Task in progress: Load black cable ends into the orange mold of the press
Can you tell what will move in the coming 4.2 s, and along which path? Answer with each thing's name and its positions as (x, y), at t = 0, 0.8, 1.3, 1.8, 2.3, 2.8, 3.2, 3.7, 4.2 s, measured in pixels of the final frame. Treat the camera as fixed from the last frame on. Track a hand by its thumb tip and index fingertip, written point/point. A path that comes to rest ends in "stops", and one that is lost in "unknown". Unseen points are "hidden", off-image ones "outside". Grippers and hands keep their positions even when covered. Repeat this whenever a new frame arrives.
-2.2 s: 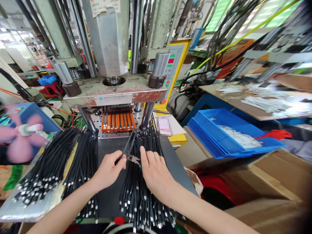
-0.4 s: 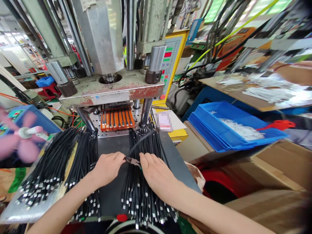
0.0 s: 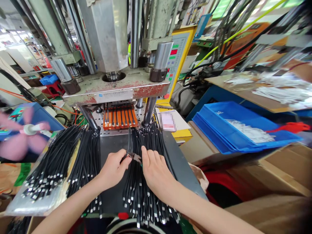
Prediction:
green-handled cutting pliers: (137, 158) (136, 161) (137, 155) (137, 162) (150, 163) (141, 156) (140, 156) (146, 156) (141, 156)
pair of flat black cables: (128, 152) (127, 153) (127, 150) (130, 159) (120, 161) (123, 154) (128, 154) stops
left hand: (130, 157)/(126, 165) (125, 156)/(122, 163) (125, 157)/(126, 162) (130, 158)/(128, 164) (130, 154)/(125, 157) (128, 151)/(127, 151) (133, 155)/(131, 154) (136, 157)/(132, 154) (134, 157)/(131, 156)
right hand: (152, 164)/(141, 148) (150, 163)/(141, 149) (150, 160)/(142, 146) (146, 170)/(140, 163) (166, 172)/(152, 159) (156, 163)/(146, 149) (152, 162)/(142, 149) (146, 160)/(141, 154) (155, 160)/(143, 149)

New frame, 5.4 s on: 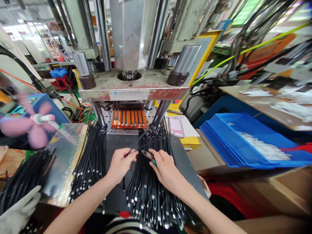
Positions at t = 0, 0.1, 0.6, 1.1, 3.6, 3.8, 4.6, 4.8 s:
pair of flat black cables: (132, 151) (134, 152) (134, 154) (133, 154) (115, 155) stops

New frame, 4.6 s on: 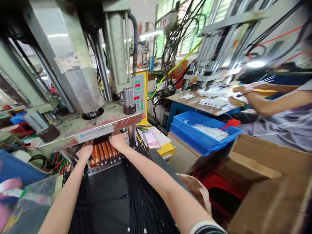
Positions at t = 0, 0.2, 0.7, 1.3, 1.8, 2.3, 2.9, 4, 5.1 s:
bunch of molded black cables: (103, 151) (105, 152) (107, 168) outside outside outside stops
pair of flat black cables: (103, 201) (103, 201) (103, 201) (103, 201) (92, 212) (70, 218) (71, 209) (73, 182) (87, 157)
left hand: (93, 141)/(94, 142) (100, 139)/(101, 143) (119, 161)/(117, 160) outside outside (71, 202)/(80, 197) (83, 194)/(88, 186) (86, 161)/(88, 159) (99, 155)/(100, 148)
right hand: (110, 136)/(112, 136) (106, 135)/(106, 137) (117, 150)/(117, 152) (172, 177)/(172, 175) (90, 215)/(91, 211) (85, 218)/(94, 216) (91, 201)/(98, 202) (96, 173)/(98, 176) (99, 144)/(99, 145)

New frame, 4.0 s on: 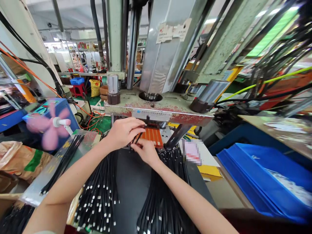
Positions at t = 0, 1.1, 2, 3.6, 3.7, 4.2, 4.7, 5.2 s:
pair of flat black cables: (136, 138) (136, 130) stops
pair of flat black cables: hidden hidden hidden (147, 125) (144, 130) (147, 129) (140, 132) (144, 132)
left hand: (142, 129)/(143, 128) (137, 132)/(138, 127) (112, 140)/(109, 140) (157, 111)/(155, 112) (155, 122)/(153, 116) (140, 148)/(144, 138) (145, 123)/(144, 121) (106, 138)/(103, 139)
right hand: (132, 144)/(133, 148) (138, 123)/(137, 124) (166, 160)/(169, 167) (138, 141)/(138, 144) (140, 132)/(140, 135) (142, 130)/(139, 128) (142, 130)/(141, 130) (169, 161)/(171, 166)

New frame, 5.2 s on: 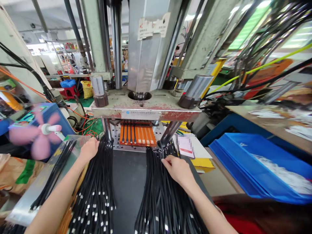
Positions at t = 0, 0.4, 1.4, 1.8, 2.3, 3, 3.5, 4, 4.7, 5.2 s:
pair of flat black cables: hidden hidden (147, 150) (146, 129) (144, 129) (140, 134) stops
pair of flat black cables: hidden hidden hidden hidden hidden hidden hidden hidden (152, 146) (151, 129)
left hand: (99, 141)/(96, 142) (98, 141)/(96, 142) (154, 142)/(147, 143) (159, 119)/(153, 119) (141, 151)/(145, 140) (138, 125)/(140, 122) (104, 143)/(100, 144) (114, 146)/(117, 143) (164, 142)/(153, 142) (152, 138)/(152, 136)
right hand: (163, 158)/(165, 162) (163, 153)/(166, 146) (148, 148)/(144, 154) (139, 139)/(140, 142) (141, 129)/(139, 129) (149, 134)/(150, 133) (160, 158)/(164, 163) (160, 160)/(160, 162) (148, 159)/(146, 164) (149, 127)/(152, 133)

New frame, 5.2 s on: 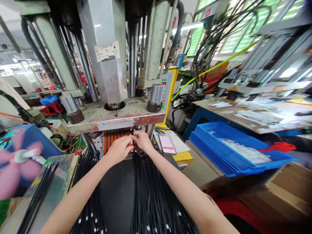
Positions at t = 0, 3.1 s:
left hand: (133, 146)/(133, 144) outside

